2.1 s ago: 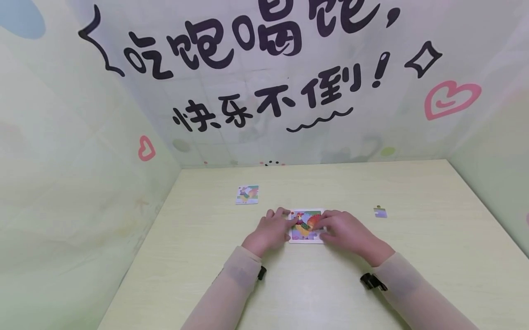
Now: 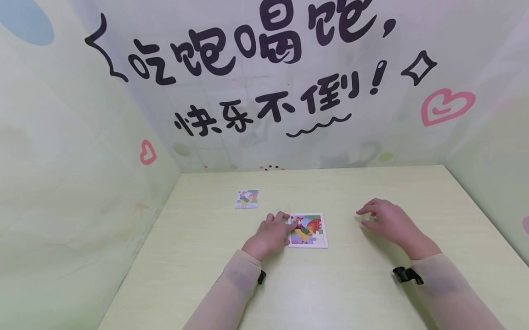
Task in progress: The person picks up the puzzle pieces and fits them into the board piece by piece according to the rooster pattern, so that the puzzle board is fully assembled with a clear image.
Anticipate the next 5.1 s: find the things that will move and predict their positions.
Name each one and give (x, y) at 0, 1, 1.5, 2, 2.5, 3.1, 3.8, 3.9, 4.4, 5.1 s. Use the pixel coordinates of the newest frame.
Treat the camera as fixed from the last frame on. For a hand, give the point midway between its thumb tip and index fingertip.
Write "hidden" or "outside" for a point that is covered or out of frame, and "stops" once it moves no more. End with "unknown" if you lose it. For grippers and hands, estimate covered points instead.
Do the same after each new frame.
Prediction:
small purple jigsaw piece: hidden (380, 217) (380, 218) (380, 218) (379, 219) (378, 219) (371, 220) (369, 221) (361, 224) (350, 228)
right hand: (363, 221) (379, 221) (379, 220) (380, 222) (379, 222) (378, 222) (369, 223) (368, 224) (362, 228) (352, 232)

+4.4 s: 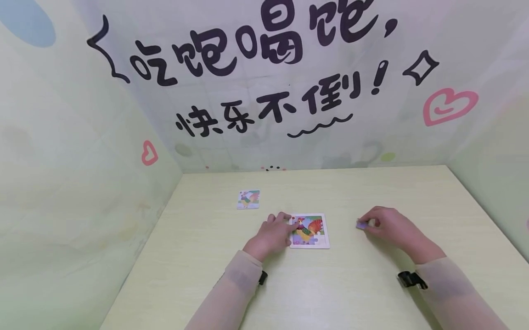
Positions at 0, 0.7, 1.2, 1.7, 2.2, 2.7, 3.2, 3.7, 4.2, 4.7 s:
small purple jigsaw piece: (363, 225) (352, 229) (342, 232) (336, 235) (331, 238) (327, 238) (321, 239) (317, 240) stops
right hand: (364, 228) (354, 233) (345, 236) (339, 238) (334, 242) (329, 242) (325, 244) stops

